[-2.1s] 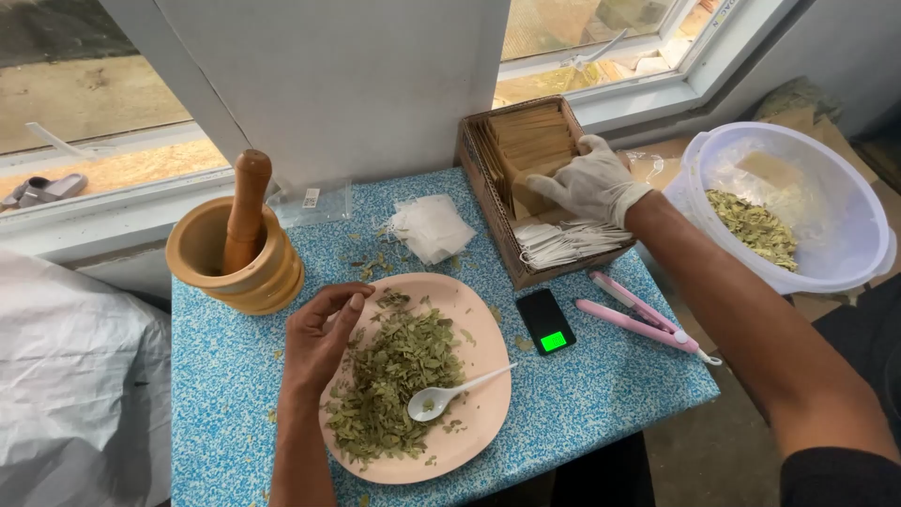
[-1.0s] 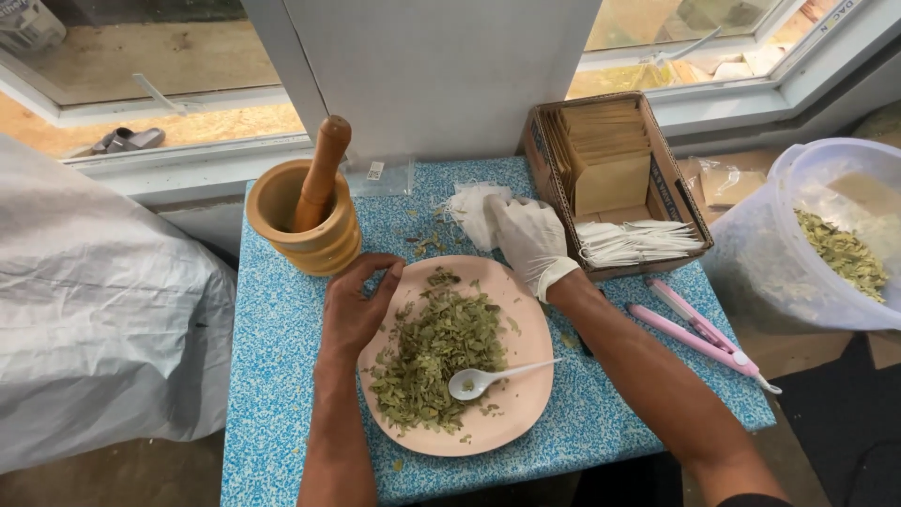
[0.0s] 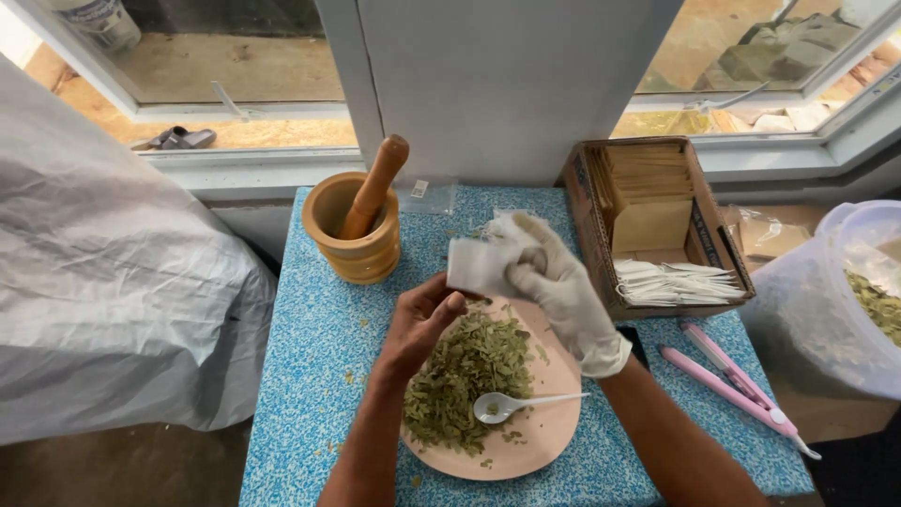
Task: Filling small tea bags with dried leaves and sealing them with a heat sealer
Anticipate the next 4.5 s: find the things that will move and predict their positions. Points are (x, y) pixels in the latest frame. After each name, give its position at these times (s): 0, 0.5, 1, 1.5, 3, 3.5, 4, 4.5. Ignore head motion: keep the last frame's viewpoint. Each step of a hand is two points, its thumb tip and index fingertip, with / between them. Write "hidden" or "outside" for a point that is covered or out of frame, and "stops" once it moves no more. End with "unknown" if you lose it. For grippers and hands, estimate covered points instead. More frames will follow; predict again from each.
small white tea bag: (481, 266) (458, 291) (479, 290) (472, 293) (476, 318) (477, 320) (479, 310) (474, 313)
left hand: (461, 293)/(473, 281) (458, 286)/(449, 295) (476, 314)/(475, 271) (487, 315)/(486, 285) (506, 350)/(498, 291) (505, 344)/(492, 295) (496, 340)/(487, 292) (488, 328)/(478, 290)
right hand: (506, 272)/(517, 215) (472, 303)/(477, 261) (467, 304)/(474, 294) (462, 305)/(469, 299) (499, 305)/(486, 299) (487, 325)/(481, 318) (493, 326)/(481, 313) (488, 332)/(486, 306)

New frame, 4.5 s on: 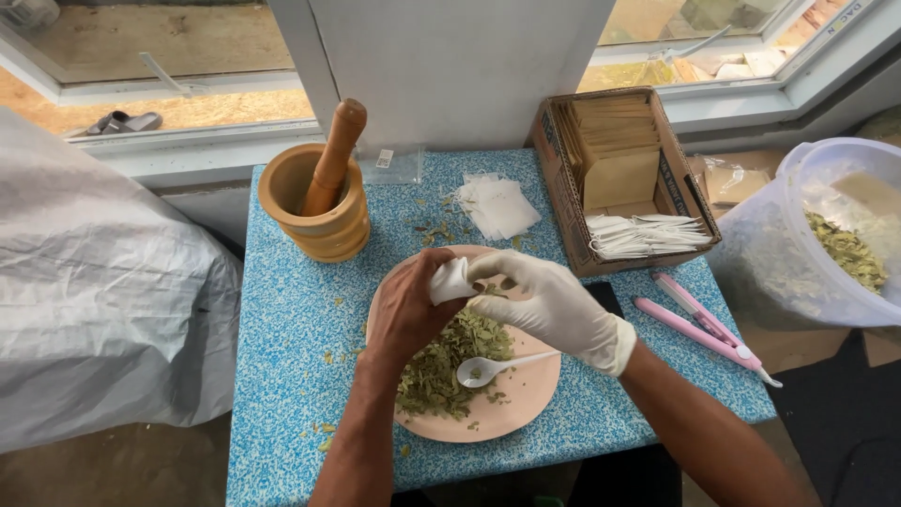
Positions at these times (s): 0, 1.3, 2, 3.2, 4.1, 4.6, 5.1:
white plastic spoon: (498, 366) (531, 335) (529, 309) (464, 320) (497, 310) (516, 301) (504, 313)
small white tea bag: (450, 283) (409, 267) (423, 330) (430, 333) (418, 334) (425, 339) (436, 339)
left hand: (466, 297)/(452, 260) (423, 288)/(424, 258) (465, 358)/(427, 309) (451, 346)/(443, 300) (460, 356)/(427, 319) (458, 363)/(430, 316) (473, 359)/(443, 317)
right hand: (465, 301)/(462, 275) (558, 318)/(558, 329) (554, 301)/(543, 300) (483, 289)/(492, 296) (513, 300)/(507, 300) (541, 295)/(529, 291) (530, 301)/(519, 303)

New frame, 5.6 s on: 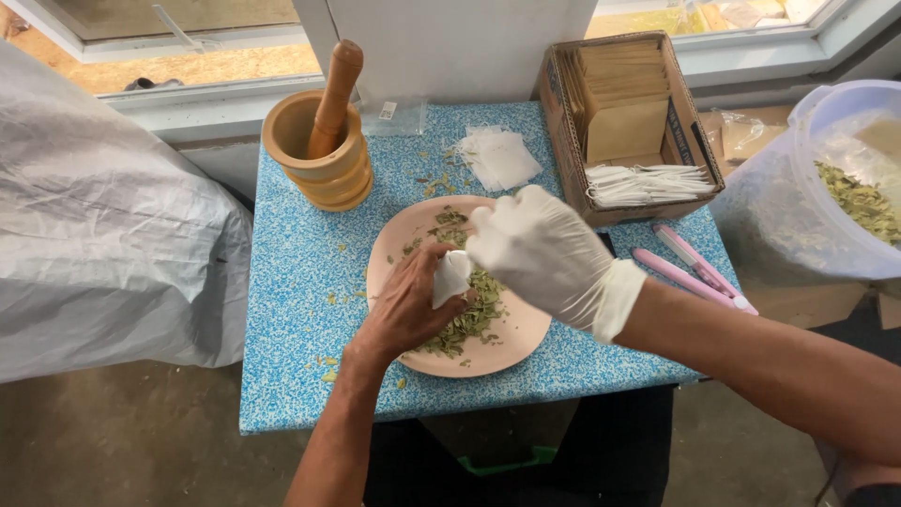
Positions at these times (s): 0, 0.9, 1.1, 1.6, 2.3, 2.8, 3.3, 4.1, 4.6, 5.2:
white plastic spoon: (466, 258) (510, 248) (504, 255) (522, 269) (499, 293) stops
small white tea bag: (449, 279) (393, 244) (388, 252) (380, 260) (386, 261) (385, 260) (388, 261) (399, 263) (408, 269) (415, 256)
left hand: (462, 306)/(451, 256) (422, 250)/(401, 224) (416, 254)/(400, 234) (409, 260)/(394, 242) (410, 261)/(394, 240) (407, 264)/(393, 239) (411, 266)/(394, 241) (420, 274)/(406, 243) (437, 281)/(424, 240) (434, 278)/(426, 236)
right hand: (484, 231)/(495, 245) (535, 246)/(539, 246) (529, 254)/(526, 254) (554, 264)/(548, 265) (497, 251)/(499, 237) (479, 259)/(487, 249) (478, 210)/(481, 199) (461, 224)/(440, 217) (425, 284)/(408, 263) (420, 257)/(421, 254)

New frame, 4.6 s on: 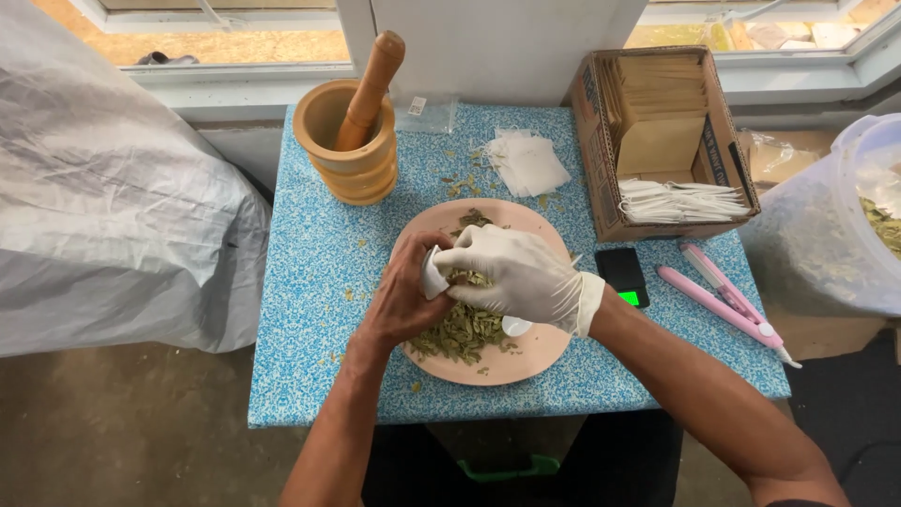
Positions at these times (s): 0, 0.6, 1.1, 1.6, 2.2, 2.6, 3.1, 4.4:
white plastic spoon: (524, 323) (524, 323) (536, 306) (570, 287) (523, 329) (537, 305) (556, 275) (566, 249)
small white tea bag: (434, 273) (444, 262) (421, 252) (422, 252) (425, 255) (433, 260) (449, 274) (432, 269)
left hand: (460, 287)/(451, 245) (460, 285)/(456, 242) (438, 273)/(435, 243) (439, 271)/(434, 236) (449, 276)/(438, 232) (453, 281)/(442, 233) (466, 299)/(461, 245) (448, 287)/(445, 234)
right hand: (450, 290)/(434, 267) (451, 263)/(451, 260) (547, 303)/(549, 290) (589, 285)/(589, 282) (540, 324)/(551, 327) (553, 305)/(559, 304) (573, 270)/(564, 270) (579, 236)/(594, 244)

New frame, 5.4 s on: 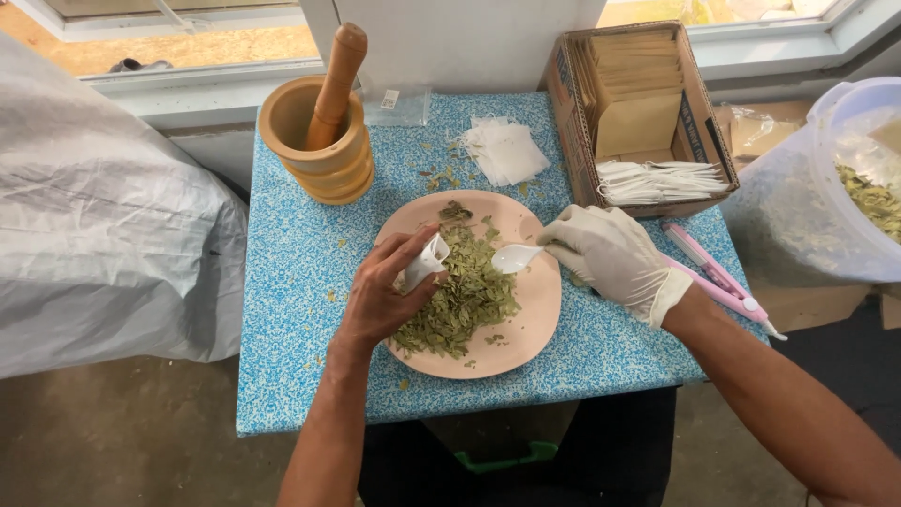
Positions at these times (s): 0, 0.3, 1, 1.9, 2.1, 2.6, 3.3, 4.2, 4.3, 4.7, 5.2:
white plastic spoon: (531, 252) (551, 255) (529, 255) (494, 220) (524, 281) (507, 318) stops
small white tea bag: (425, 262) (421, 263) (420, 267) (406, 261) (396, 256) (398, 257) (392, 256) (378, 251) (375, 249) (361, 244) (364, 247)
left hand: (440, 275)/(438, 223) (431, 275)/(431, 222) (432, 280)/(431, 227) (426, 275)/(415, 219) (419, 269)/(400, 216) (426, 278)/(406, 219) (418, 271)/(394, 215) (408, 265)/(381, 212) (403, 263)/(377, 211) (391, 254)/(358, 205) (392, 253)/(361, 205)
right hand: (546, 249)/(547, 245) (564, 251)/(566, 247) (546, 249)/(539, 246) (509, 209)/(515, 211) (537, 271)/(533, 278) (509, 283)/(503, 277) (451, 255)/(449, 249) (446, 192)/(437, 191) (445, 192)/(436, 195) (404, 275)/(421, 273) (418, 209)/(424, 214)

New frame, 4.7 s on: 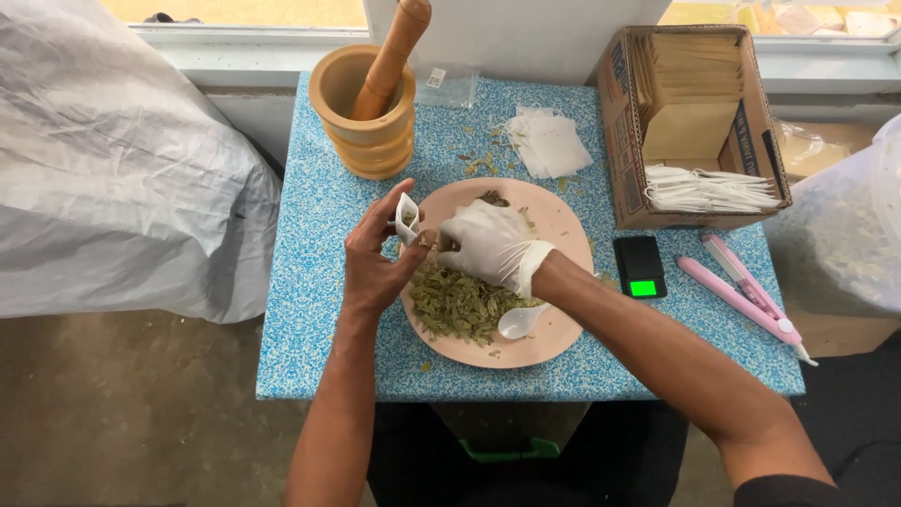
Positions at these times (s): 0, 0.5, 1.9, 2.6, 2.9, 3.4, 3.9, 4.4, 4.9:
small white tea bag: (407, 221) (409, 225) (493, 231) (650, 245) (671, 258) (671, 258) (671, 258) (641, 255) (561, 239)
left hand: (433, 235)/(405, 182) (433, 234)/(408, 182) (500, 269)/(480, 192) (424, 241)/(462, 248) (407, 240)/(438, 255) (427, 245)/(457, 245) (426, 237)/(453, 210) (437, 245)/(452, 212) (492, 255)/(499, 219)
right hand: (438, 258)/(454, 257) (461, 193)/(464, 198) (498, 246)/(505, 236) (654, 253)/(665, 251) (734, 204)/(732, 173) (700, 201)/(679, 191) (680, 245)/(673, 234) (626, 277)/(638, 260) (572, 227)/(578, 214)

